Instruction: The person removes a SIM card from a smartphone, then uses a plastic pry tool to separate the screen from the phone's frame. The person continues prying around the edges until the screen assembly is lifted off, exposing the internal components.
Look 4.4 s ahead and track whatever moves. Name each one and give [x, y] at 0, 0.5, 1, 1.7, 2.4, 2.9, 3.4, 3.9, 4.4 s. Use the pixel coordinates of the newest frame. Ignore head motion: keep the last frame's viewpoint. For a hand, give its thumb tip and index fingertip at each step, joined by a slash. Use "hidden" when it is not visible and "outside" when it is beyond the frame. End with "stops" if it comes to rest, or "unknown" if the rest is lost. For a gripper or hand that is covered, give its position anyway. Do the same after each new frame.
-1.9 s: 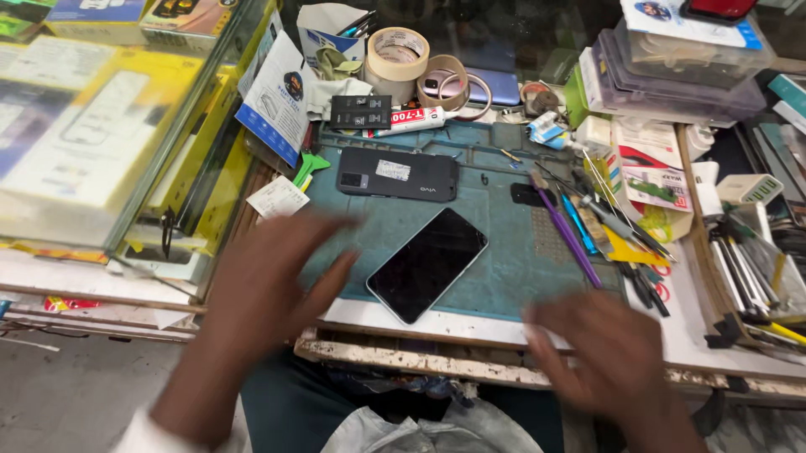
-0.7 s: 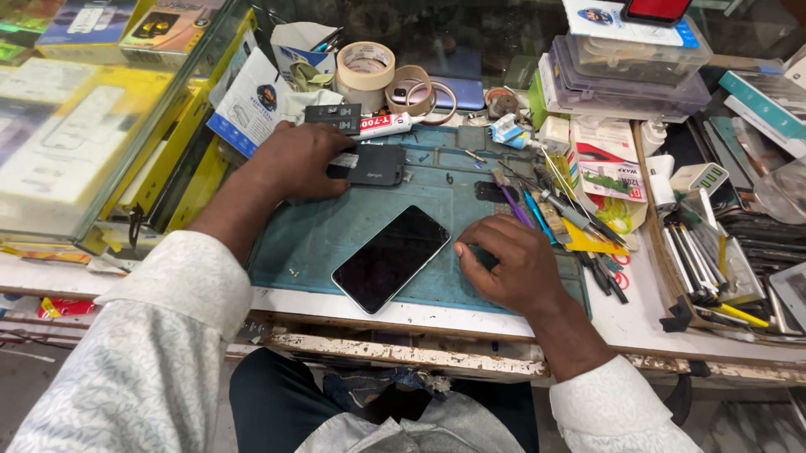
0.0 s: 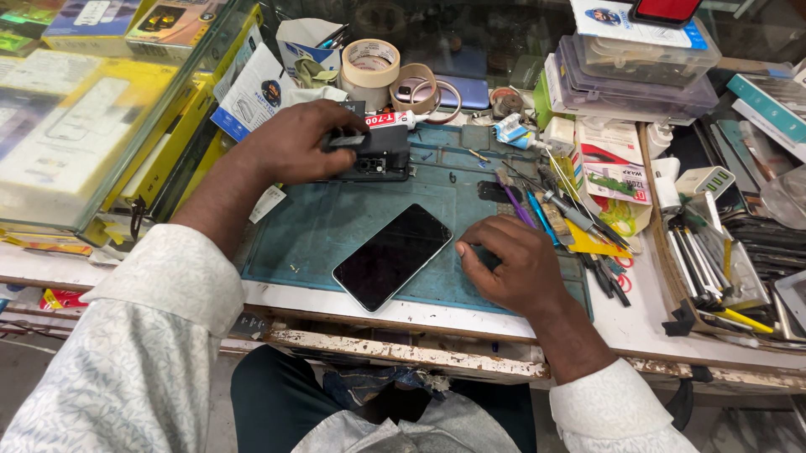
white-edged smartphone: [393, 258] [393, 258] [393, 258] [410, 252] [432, 217] [423, 222] [411, 206] [392, 225] [320, 231]
dark phone back cover: [365, 142] [362, 148] [371, 156] [342, 163] stops
left hand: [347, 156]/[358, 125] [351, 125]/[364, 114] [356, 146]/[367, 131] [425, 284]/[389, 228] [427, 205]/[447, 184] [436, 238]/[432, 179] [390, 236]/[379, 196] [363, 232]/[359, 214] [311, 217]/[290, 196]
right hand: [460, 247]/[468, 247] [461, 246]/[470, 247] [461, 245]/[469, 246] [454, 247]/[463, 245] [452, 202]/[453, 191] [476, 168]/[457, 181] [459, 204]/[460, 187] [443, 239]/[442, 215] [565, 394]/[558, 392]

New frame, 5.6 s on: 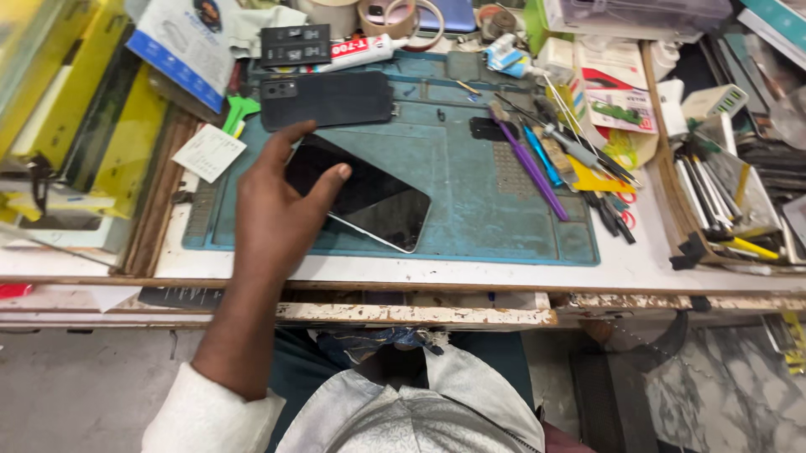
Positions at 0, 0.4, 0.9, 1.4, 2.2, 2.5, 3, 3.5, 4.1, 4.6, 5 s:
white-edged smartphone: [358, 193] [358, 202] [352, 207] [352, 207] [352, 207] [352, 207] [352, 207] [352, 207] [352, 207] [363, 207] [364, 210]
black braided cable: hidden [585, 378] [517, 398] [348, 367] [430, 366] [436, 374] [433, 350] [444, 355] [443, 344] [528, 302] [514, 278]
left hand: [342, 175]/[307, 133] [336, 182]/[302, 145] [462, 425]/[486, 395] [325, 395]/[319, 396] [368, 398]/[368, 378] [409, 407]/[419, 326] [394, 366]/[396, 272] [405, 358]/[413, 266] [421, 361]/[427, 274] [407, 270]/[312, 156] [351, 264]/[358, 164]
right hand: [552, 411]/[523, 407] [576, 416]/[520, 399] [596, 402]/[581, 383] [605, 385]/[590, 363] [463, 368]/[464, 358] [449, 392]/[431, 339] [430, 362]/[428, 333] [433, 363]/[428, 343] [448, 349]/[444, 335] [499, 196]/[502, 180] [467, 184]/[471, 160]

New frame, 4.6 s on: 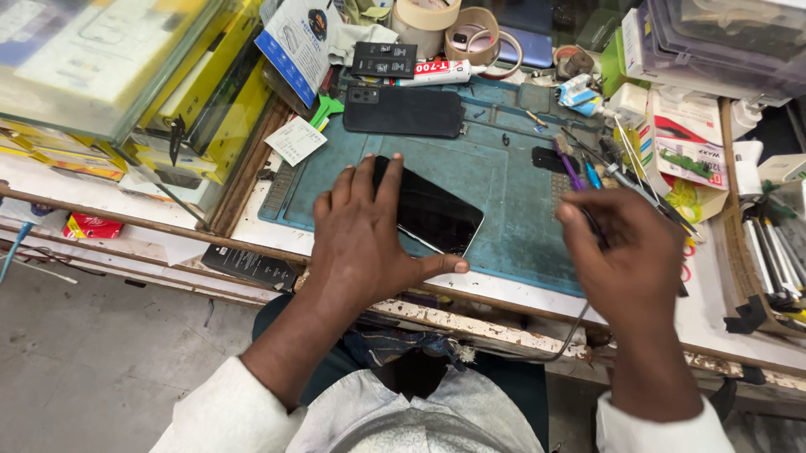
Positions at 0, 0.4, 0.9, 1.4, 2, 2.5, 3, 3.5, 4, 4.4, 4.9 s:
black braided cable: [577, 325] [561, 301] [561, 315] stops
left hand: [462, 272]/[392, 153] [407, 259]/[430, 168] [399, 252]/[421, 180] [426, 250]/[414, 156] [433, 233]/[405, 164] [431, 236]/[404, 166] [434, 238]/[405, 171] stops
right hand: [563, 217]/[568, 203] [528, 204]/[536, 182] [476, 225]/[479, 182] [473, 160]/[456, 140] [477, 172]/[449, 138] [461, 194]/[450, 141] [481, 176]/[449, 143] [475, 173]/[448, 144] stops

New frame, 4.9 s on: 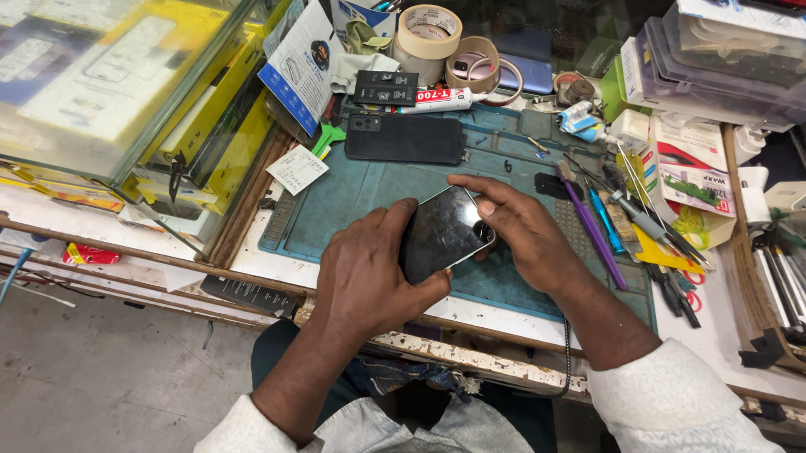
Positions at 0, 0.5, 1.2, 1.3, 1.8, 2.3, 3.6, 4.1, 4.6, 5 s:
white-edged smartphone: [441, 237] [439, 238] [440, 239] [439, 240] [439, 243] [429, 208] [434, 232] [415, 220] [382, 226] [366, 230]
black braided cable: [568, 355] [568, 355] [568, 355] [568, 355] [568, 355] [568, 355] [568, 355] [568, 355] [573, 335] [566, 340]
left hand: [438, 276]/[410, 206] [436, 276]/[407, 203] [436, 278]/[406, 206] [437, 280]/[408, 204] [437, 285]/[412, 204] [427, 257]/[344, 143] [402, 225]/[394, 180] [376, 177]/[379, 163] [369, 165]/[383, 161] [370, 169]/[387, 164]
right hand: [481, 203]/[450, 182] [484, 201]/[450, 182] [479, 206]/[450, 184] [476, 207]/[450, 185] [473, 208]/[450, 186] [488, 223]/[490, 187] [481, 281]/[496, 248] [513, 270]/[517, 245] [547, 243]/[558, 222] [539, 234]/[544, 225]

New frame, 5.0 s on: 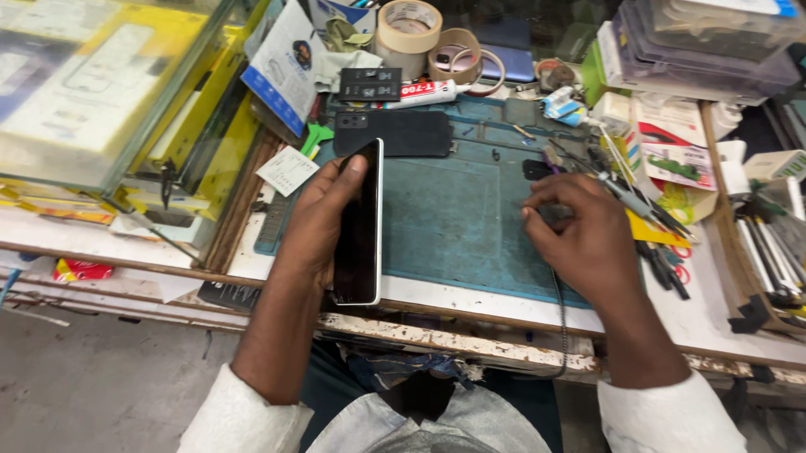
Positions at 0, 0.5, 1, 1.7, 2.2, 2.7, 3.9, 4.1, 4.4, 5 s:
white-edged smartphone: [359, 224] [365, 228] [368, 231] [378, 235] [387, 237] [384, 233] [382, 196] [386, 192] stops
black braided cable: [560, 315] [464, 336] [477, 344] [467, 345] [470, 341] [790, 440] hidden hidden hidden hidden
left hand: [358, 163]/[375, 157] [383, 178]/[377, 161] [393, 183]/[378, 164] [410, 193]/[382, 165] [418, 198]/[385, 169] [413, 200]/[387, 166] [365, 161]/[336, 116] [370, 158]/[340, 112] stops
right hand: [527, 216]/[532, 206] [434, 273]/[436, 266] [422, 274]/[428, 267] [434, 283]/[437, 271] [456, 281]/[457, 269] [697, 412]/[697, 403] [429, 223]/[428, 227] [436, 224]/[433, 229] [435, 228]/[436, 235] [437, 222]/[433, 226]

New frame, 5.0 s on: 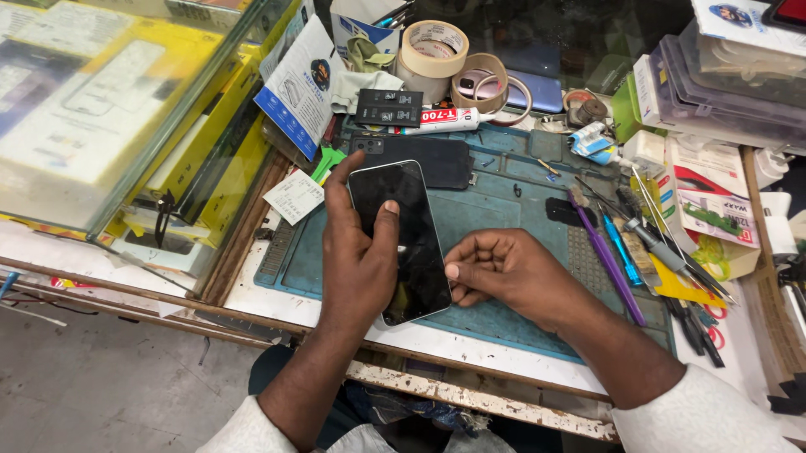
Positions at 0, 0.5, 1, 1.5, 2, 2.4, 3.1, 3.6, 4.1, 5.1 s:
white-edged smartphone: [403, 242] [400, 242] [401, 240] [401, 241] [402, 242] [402, 241] [396, 244] [396, 245] [395, 243] [421, 247]
SIM card tray: hidden [445, 270] [441, 264] [442, 271] [444, 271] [447, 271] [504, 209] [514, 208] [528, 212] [528, 212]
left hand: [389, 206]/[357, 153] [383, 203]/[352, 153] [389, 202]/[361, 150] [389, 203]/[361, 153] [390, 201]/[363, 152] [387, 200]/[361, 152] [380, 205]/[352, 156] [382, 209]/[352, 158] [381, 208]/[351, 158] [380, 200]/[386, 181]
right hand: [451, 268]/[447, 270] [451, 264]/[447, 268] [449, 266]/[447, 263] [448, 269]/[448, 267] [450, 267]/[449, 267] [456, 267]/[455, 266] [518, 208]/[518, 207] [524, 208]/[531, 207] [546, 191]/[554, 189] [570, 221]/[572, 202]

